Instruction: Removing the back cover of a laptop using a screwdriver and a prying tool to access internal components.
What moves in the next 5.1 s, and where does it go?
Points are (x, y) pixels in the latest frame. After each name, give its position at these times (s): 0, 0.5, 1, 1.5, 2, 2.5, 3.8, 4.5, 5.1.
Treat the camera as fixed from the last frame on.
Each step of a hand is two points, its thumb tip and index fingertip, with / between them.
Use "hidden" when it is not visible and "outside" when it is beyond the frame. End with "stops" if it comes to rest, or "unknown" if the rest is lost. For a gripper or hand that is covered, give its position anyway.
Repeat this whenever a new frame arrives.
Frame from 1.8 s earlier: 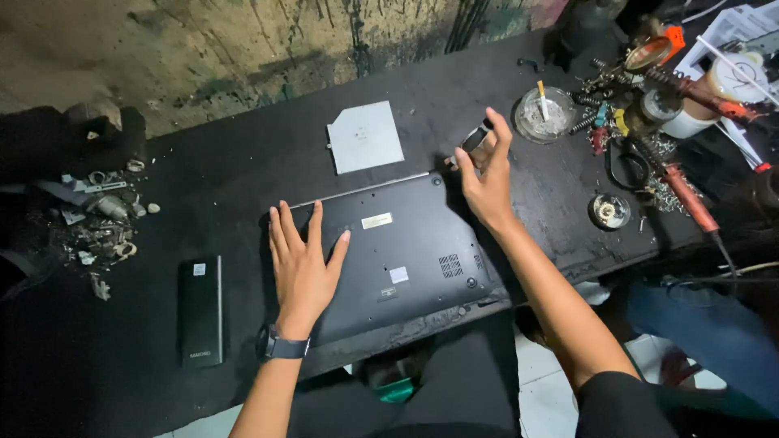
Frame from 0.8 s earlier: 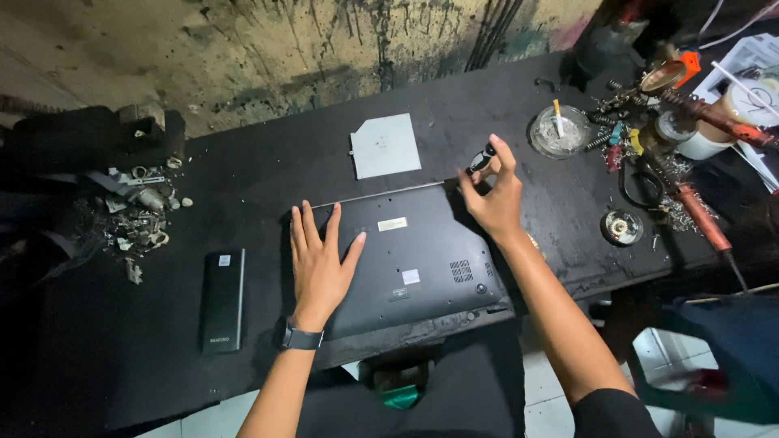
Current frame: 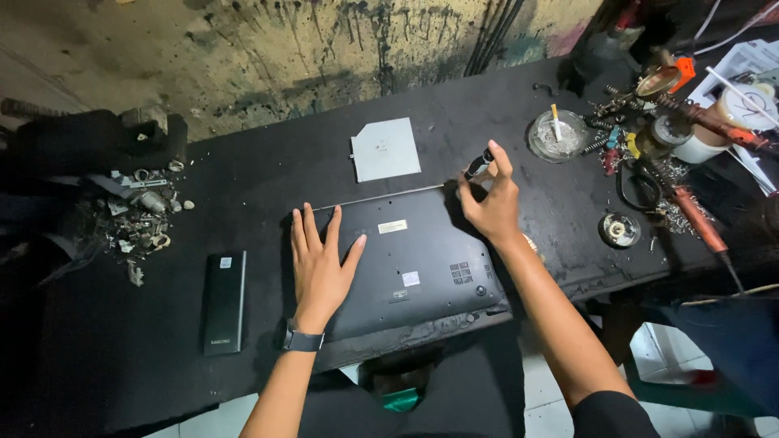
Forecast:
black and white screwdriver: (477, 167) (478, 167) (478, 169) (440, 154) (399, 172) (388, 183) (318, 200) stops
left hand: (363, 239)/(337, 211) (363, 241)/(337, 212) (361, 241)/(337, 211) (360, 240)/(350, 214) (358, 239)/(349, 212) (359, 239)/(351, 213) (351, 249)/(336, 222) stops
right hand: (460, 177)/(492, 141) (461, 177)/(494, 143) (464, 178)/(492, 144) (423, 169)/(452, 123) (388, 186)/(404, 147) (379, 202)/(382, 163) (322, 209)/(306, 183) stops

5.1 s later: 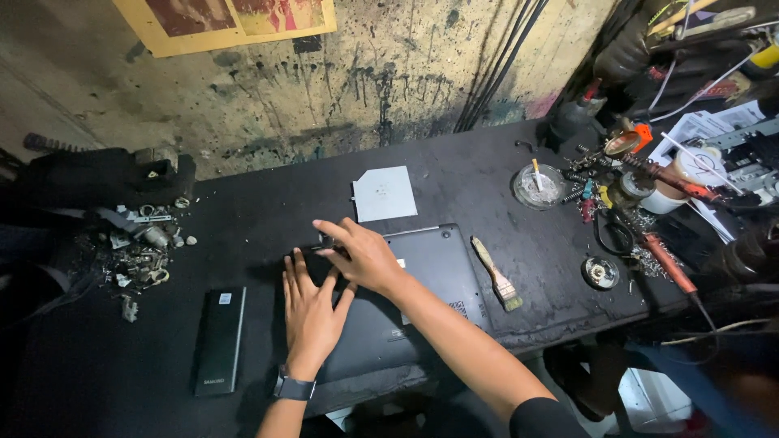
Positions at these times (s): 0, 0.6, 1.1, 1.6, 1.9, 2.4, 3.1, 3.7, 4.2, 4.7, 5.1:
black and white screwdriver: (326, 240) (329, 236) (333, 239) (302, 227) (299, 229) (291, 236) (391, 197) (414, 290) (403, 305) stops
left hand: (351, 289)/(338, 263) (352, 287)/(337, 261) (357, 283)/(339, 268) (352, 285)/(319, 260) (351, 286)/(318, 276) (352, 287)/(309, 262) (356, 285)/(321, 270) (356, 285)/(342, 256) stops
right hand: (324, 252)/(317, 221) (330, 248)/(318, 218) (328, 249)/(320, 221) (301, 242)/(293, 201) (301, 243)/(292, 206) (293, 255)/(278, 215) (371, 209)/(427, 177) (405, 303)/(421, 269) (393, 317)/(392, 290) stops

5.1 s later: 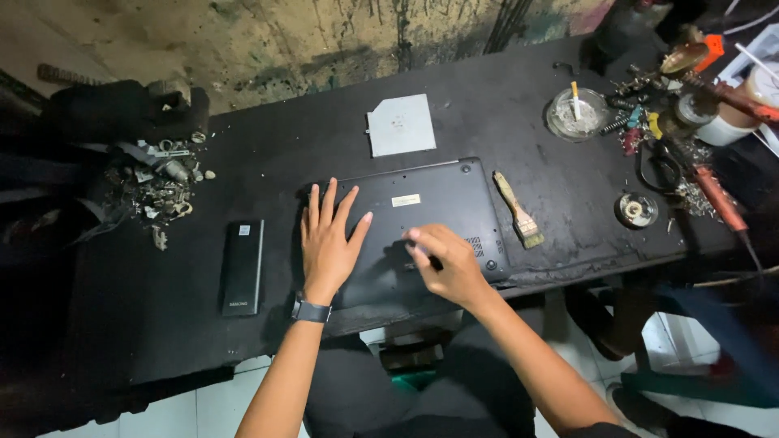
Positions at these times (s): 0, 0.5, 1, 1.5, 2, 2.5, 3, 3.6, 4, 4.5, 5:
black and white screwdriver: (411, 241) (557, 211) (519, 210) (515, 217) (520, 216) (546, 241) (522, 255) (521, 267) (473, 269) (476, 265) (432, 275)
right hand: (410, 248)/(406, 224) (537, 217)/(600, 202) (504, 221)/(537, 189) (499, 230)/(531, 199) (503, 233)/(537, 200) (523, 244)/(574, 214) (504, 269)/(534, 240) (495, 270)/(544, 253) (462, 277)/(488, 255) (464, 277)/(484, 251) (416, 283)/(446, 254)

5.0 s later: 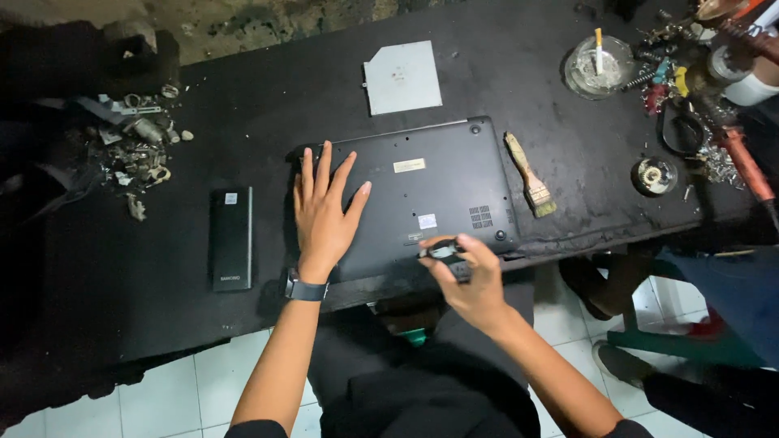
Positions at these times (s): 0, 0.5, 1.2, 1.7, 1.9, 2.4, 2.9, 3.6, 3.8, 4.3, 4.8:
black and white screwdriver: (441, 251) (397, 262) (399, 259) (402, 253) (404, 254) (402, 254) (404, 241) (317, 271) (318, 268) (305, 276) (328, 225)
left hand: (369, 187)/(354, 157) (367, 187)/(353, 157) (367, 188)/(353, 158) (366, 188)/(353, 158) (366, 188)/(353, 158) (366, 188)/(353, 158) (347, 210)/(336, 165) (329, 247)/(313, 155) (327, 246)/(312, 154) (326, 248)/(310, 155) (322, 242)/(309, 155)
right hand: (422, 258)/(458, 229) (395, 266)/(394, 254) (399, 267)/(400, 250) (394, 261)/(400, 239) (394, 260)/(405, 238) (397, 261)/(399, 243) (389, 255)/(421, 213) (318, 280)/(308, 257) (318, 278)/(306, 257) (318, 278)/(286, 285) (316, 242)/(322, 207)

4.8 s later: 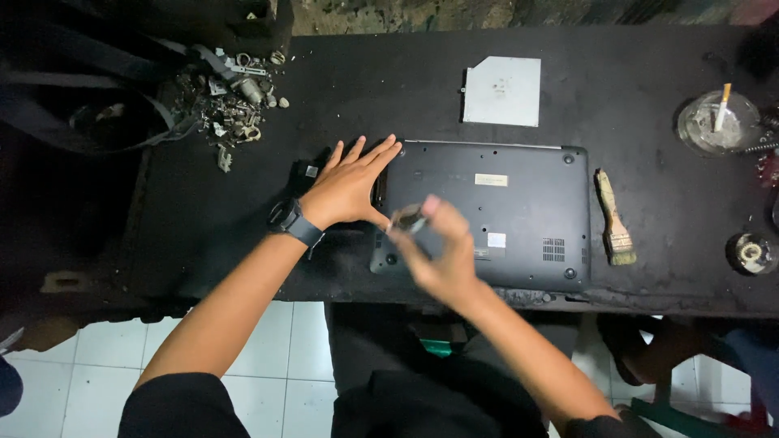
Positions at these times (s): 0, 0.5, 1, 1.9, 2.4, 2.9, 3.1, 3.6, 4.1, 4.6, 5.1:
black and white screwdriver: (411, 220) (383, 183) (377, 190) (562, 206) (539, 205) (537, 205) (536, 204) (535, 204) (564, 199) (728, 323) (605, 346)
dark gray laptop back cover: (483, 214) (483, 214) (483, 214) (483, 214) (483, 214) (483, 214) (483, 214) (485, 213) (509, 197) (529, 13) outside
left hand: (391, 234)/(398, 147) (393, 237)/(394, 147) (382, 218)/(395, 149) (397, 229)/(384, 193) (406, 188)/(390, 189) (408, 182)/(392, 187) (411, 182)/(389, 179) (401, 173)/(392, 183) (456, 176)/(427, 141) (366, 48)/outside outside
right hand: (392, 233)/(414, 203) (379, 199)/(381, 165) (382, 198)/(372, 171) (546, 186)/(544, 174) (542, 227)/(531, 193) (538, 226)/(529, 193) (537, 226)/(529, 192) (536, 226)/(527, 192) (551, 196)/(548, 184) (707, 304)/(730, 295) (592, 335)/(595, 318)

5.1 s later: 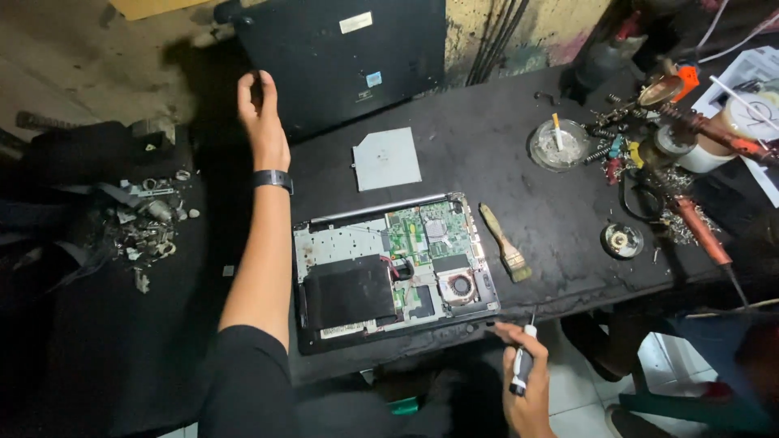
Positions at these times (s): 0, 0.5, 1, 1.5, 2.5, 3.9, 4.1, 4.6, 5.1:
black and white screwdriver: (523, 359) (540, 370) (557, 332) (493, 167) (497, 169) (479, 177) (479, 179) (484, 176) (507, 196)
dark gray laptop back cover: (347, 58) (354, 66) (353, 97) stops
left hand: (263, 78)/(263, 73) (271, 88)/(272, 80) (301, 130)/(300, 130) (385, 284)/(373, 247) (386, 280)/(373, 248) (385, 279)/(371, 249) stops
right hand: (509, 352)/(510, 335) (528, 360)/(527, 349) (538, 325)/(531, 303) (486, 165)/(525, 143) (490, 171)/(518, 146) (465, 182)/(488, 151) (466, 183)/(486, 151) (472, 182)/(494, 150) (490, 196)/(525, 170)

